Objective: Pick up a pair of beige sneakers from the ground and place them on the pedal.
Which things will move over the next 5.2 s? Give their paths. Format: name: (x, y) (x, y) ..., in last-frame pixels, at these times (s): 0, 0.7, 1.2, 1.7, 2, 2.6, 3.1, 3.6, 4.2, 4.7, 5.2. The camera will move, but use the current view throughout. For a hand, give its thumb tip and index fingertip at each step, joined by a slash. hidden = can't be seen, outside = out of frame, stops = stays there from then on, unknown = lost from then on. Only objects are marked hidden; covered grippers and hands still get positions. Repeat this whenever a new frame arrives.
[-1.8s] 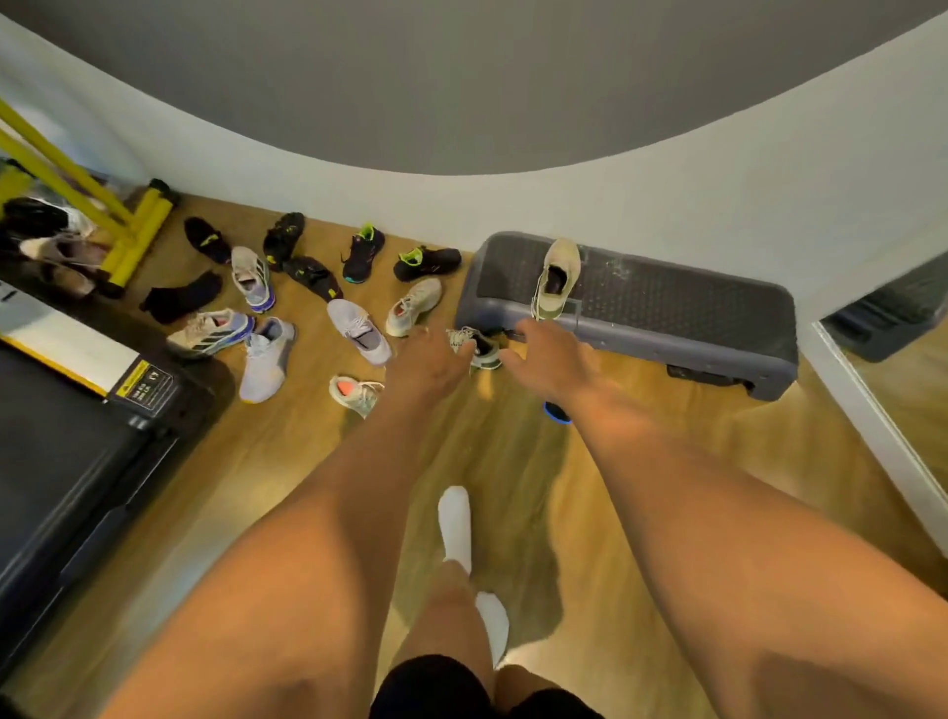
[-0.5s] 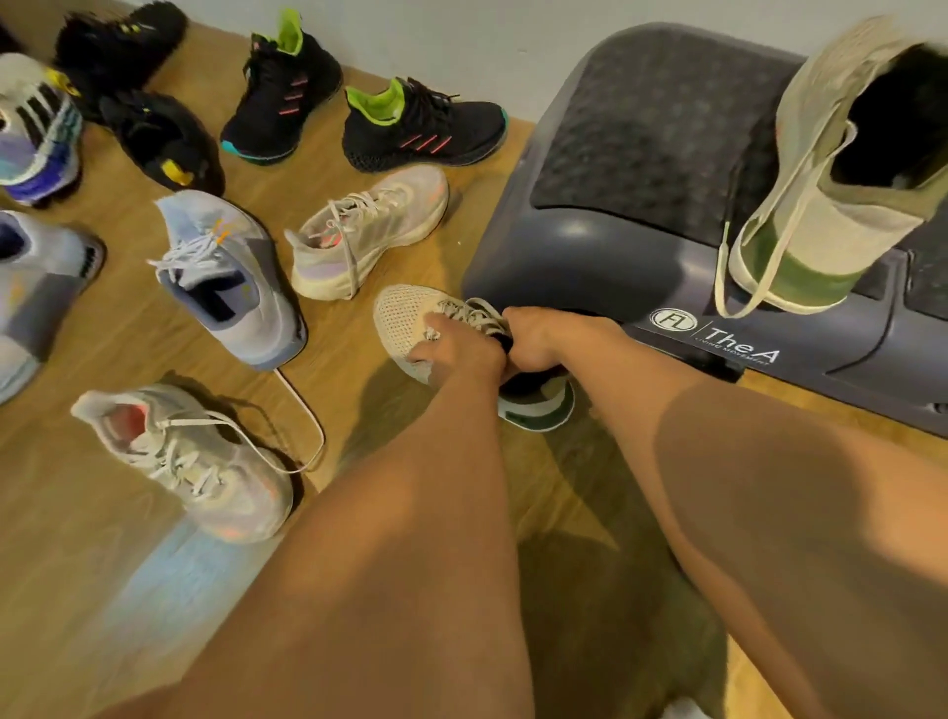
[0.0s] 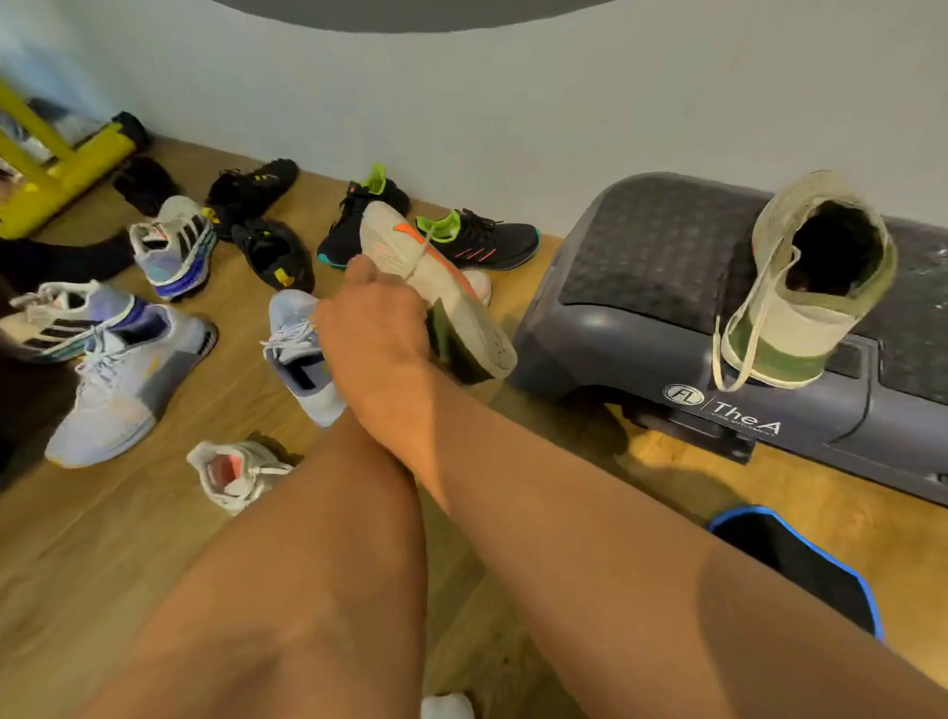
beige knit sneaker with green heel: (441, 293) (547, 156) (637, 235) (680, 264) (678, 263) (685, 240) (710, 247) (711, 263) (821, 205) hidden hidden
beige knit sneaker with green heel: (807, 279) (807, 279) (807, 279) (796, 276) (825, 273) outside (842, 254) (803, 292) outside hidden hidden
right hand: (343, 314)/(340, 296) (547, 245)/(543, 222) (649, 221)/(664, 208) (730, 279)/(857, 190) (817, 262)/(894, 226) outside (867, 231)/(901, 180) (790, 280)/(847, 286) outside unknown

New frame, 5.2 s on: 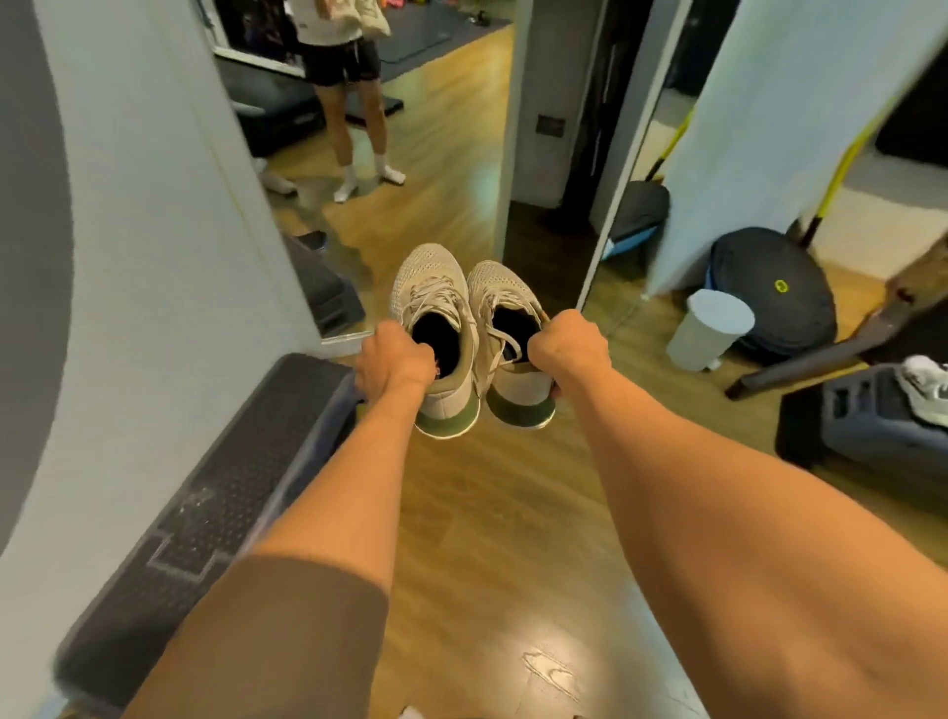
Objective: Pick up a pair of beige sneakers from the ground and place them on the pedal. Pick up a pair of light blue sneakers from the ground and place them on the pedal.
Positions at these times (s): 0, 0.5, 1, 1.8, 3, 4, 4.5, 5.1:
beige knit sneaker with green heel: (437, 338) (913, 411) outside outside outside outside outside hidden
beige knit sneaker with green heel: (512, 341) outside outside outside outside outside outside hidden
left hand: (414, 347)/(401, 336) (845, 399)/(838, 386) outside outside outside outside outside outside
right hand: (524, 348)/(542, 340) outside outside outside outside outside outside outside

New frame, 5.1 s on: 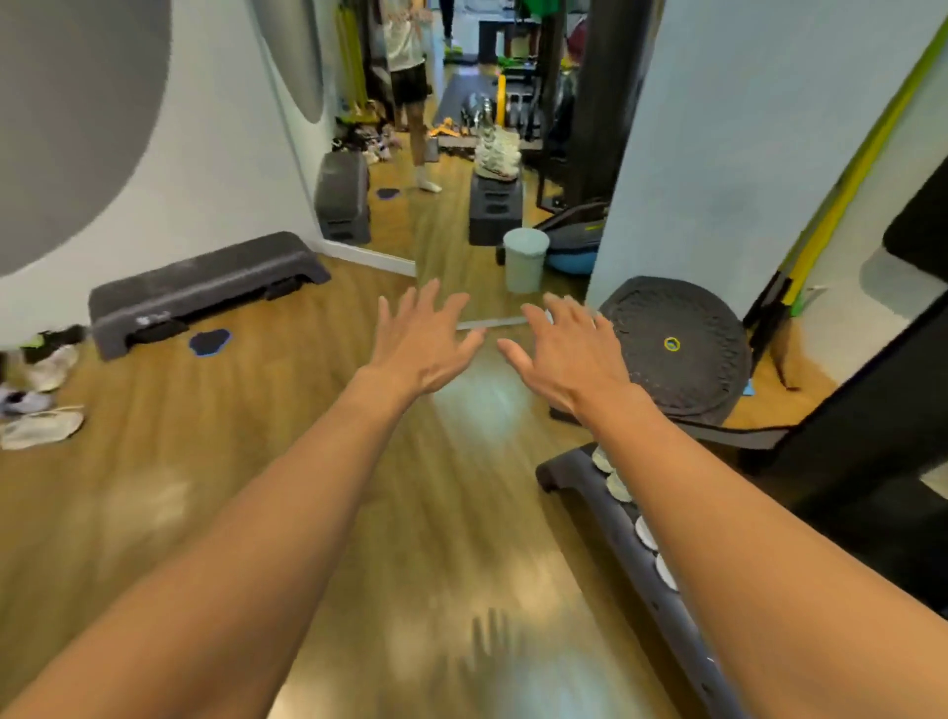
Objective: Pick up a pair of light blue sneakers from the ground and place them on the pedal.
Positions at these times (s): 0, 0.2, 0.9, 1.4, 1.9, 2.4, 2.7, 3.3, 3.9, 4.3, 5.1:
light blue sneaker with orange sole: (24, 402) (24, 402) (24, 402) (24, 402) (24, 402) (24, 402) (24, 402) (24, 402) (8, 412) outside outside
left hand: (478, 327)/(463, 294) (301, 322)/(287, 291) outside outside outside outside outside outside outside outside outside
right hand: (503, 337)/(526, 304) (330, 328)/(362, 294) outside/(12, 266) outside outside outside outside outside outside outside outside

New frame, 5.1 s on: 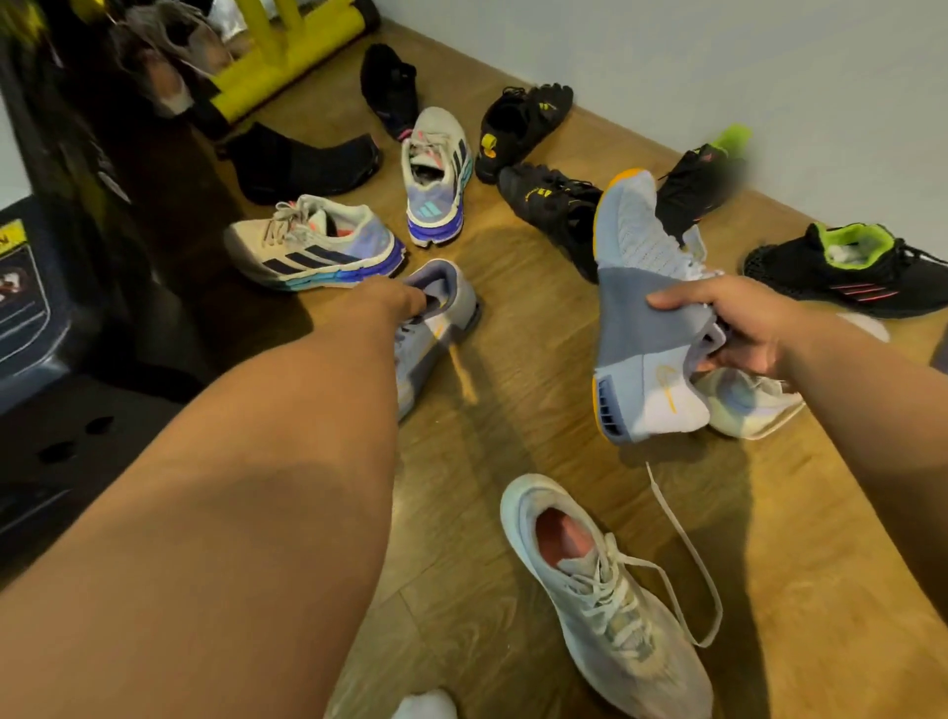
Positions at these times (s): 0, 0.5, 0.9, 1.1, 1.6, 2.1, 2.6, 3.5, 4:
light blue sneaker with orange sole: (649, 308) (661, 332) (687, 332) (680, 334) (619, 355) (578, 356) (582, 355) hidden hidden
light blue sneaker with orange sole: (430, 326) (491, 348) (449, 269) (452, 274) (492, 332) (493, 334) (500, 348) hidden hidden
left hand: (426, 316)/(401, 315) (442, 283)/(489, 283) (401, 225)/(427, 225) (401, 231)/(424, 221) (486, 292)/(523, 285) (490, 367)/(465, 347) (494, 377)/(477, 372) unknown
right hand: (648, 306)/(644, 305) (653, 328)/(659, 307) (696, 319)/(682, 324) (689, 317)/(673, 322) (593, 352)/(632, 289) (547, 326)/(600, 293) (621, 399)/(624, 420) unknown

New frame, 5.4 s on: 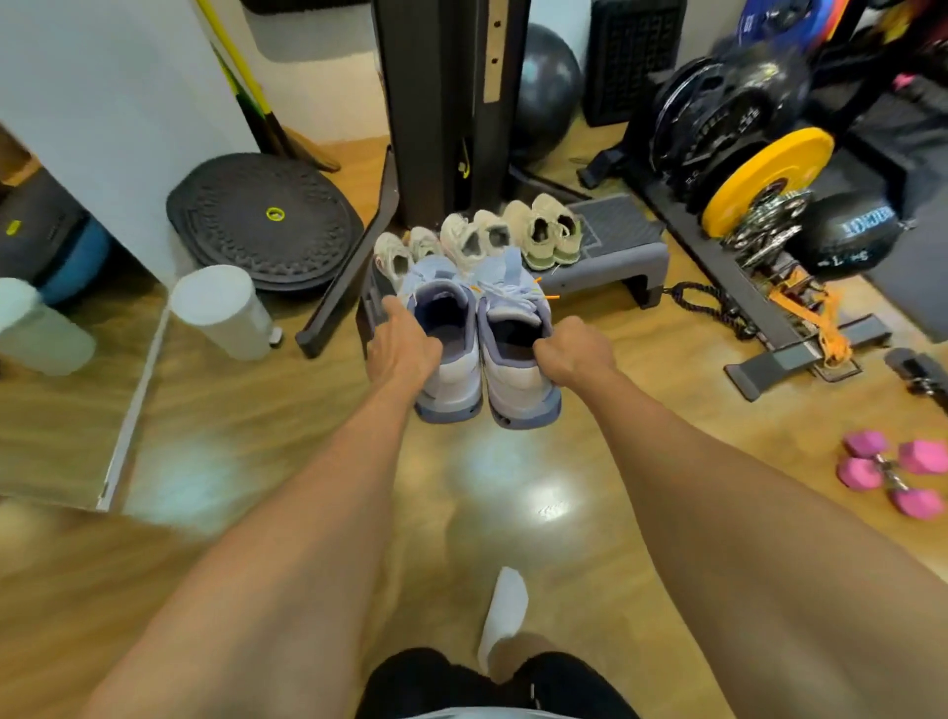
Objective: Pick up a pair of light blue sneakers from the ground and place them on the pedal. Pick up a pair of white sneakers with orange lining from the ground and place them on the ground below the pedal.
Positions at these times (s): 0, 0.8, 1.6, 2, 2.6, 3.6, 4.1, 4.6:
light blue sneaker with orange sole: (515, 338) (668, 205) (653, 189) (631, 205) (621, 215) (753, 75) hidden hidden
light blue sneaker with orange sole: (443, 338) (637, 169) (639, 161) (619, 183) (608, 199) (729, 76) hidden hidden
left hand: (420, 346)/(397, 318) (615, 184)/(597, 171) (626, 185)/(613, 178) (609, 206)/(598, 200) (601, 226)/(591, 220) (620, 47)/(584, 21) (551, 183)/(486, 169) (421, 615)/outside
right hand: (549, 344)/(557, 346) (703, 194)/(704, 208) (681, 182)/(679, 191) (655, 203)/(651, 210) (645, 220)/(642, 222) (641, 30)/(610, 4) (566, 155)/(498, 130) (393, 539)/(239, 578)

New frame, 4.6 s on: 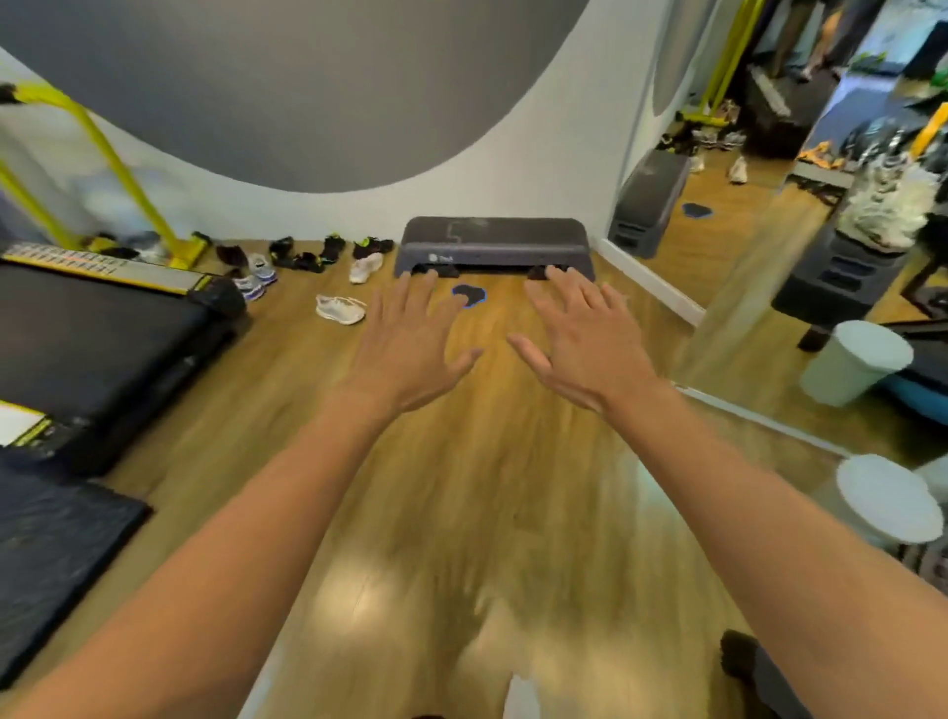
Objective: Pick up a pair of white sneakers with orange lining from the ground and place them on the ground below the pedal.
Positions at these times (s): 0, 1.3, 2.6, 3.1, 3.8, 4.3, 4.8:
white sneaker with orange lining: (341, 308) (341, 308) (341, 308) (341, 308) (357, 279) (361, 272) (364, 283)
left hand: (477, 345)/(461, 293) (296, 173)/(283, 159) (291, 205)/(295, 202) (317, 279)/(323, 277) (350, 280)/(350, 281) (349, 253)/(348, 258) (354, 272)/(355, 261)
right hand: (513, 335)/(535, 287) (319, 163)/(327, 156) (298, 200)/(312, 209) (316, 276)/(319, 280) (354, 286)/(361, 287) (361, 286)/(356, 286) (364, 289)/(360, 289)

